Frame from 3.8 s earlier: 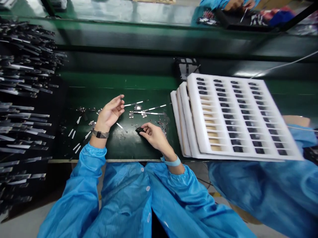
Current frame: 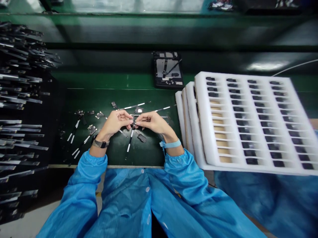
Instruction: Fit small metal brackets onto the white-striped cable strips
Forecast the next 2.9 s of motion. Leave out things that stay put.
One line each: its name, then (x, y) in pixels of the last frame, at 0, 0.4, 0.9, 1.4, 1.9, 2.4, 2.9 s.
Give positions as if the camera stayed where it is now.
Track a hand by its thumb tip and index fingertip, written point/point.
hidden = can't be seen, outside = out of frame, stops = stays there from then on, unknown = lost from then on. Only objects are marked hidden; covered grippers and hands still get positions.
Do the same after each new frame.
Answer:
white-striped black cable strip: (132, 135) (131, 137) (129, 107) (128, 108) (134, 104) (134, 105) (137, 106)
left hand: (137, 123)/(132, 119) (138, 123)/(133, 120) (120, 110)/(120, 98) (121, 109)/(120, 102) (126, 110)/(124, 103) (129, 111)/(126, 108) (134, 113)/(131, 109)
right hand: (134, 124)/(135, 124) (134, 124)/(135, 124) (163, 124)/(162, 123) (162, 118)/(163, 121) (153, 119)/(152, 118) (132, 118)/(133, 122) (131, 119)/(133, 124)

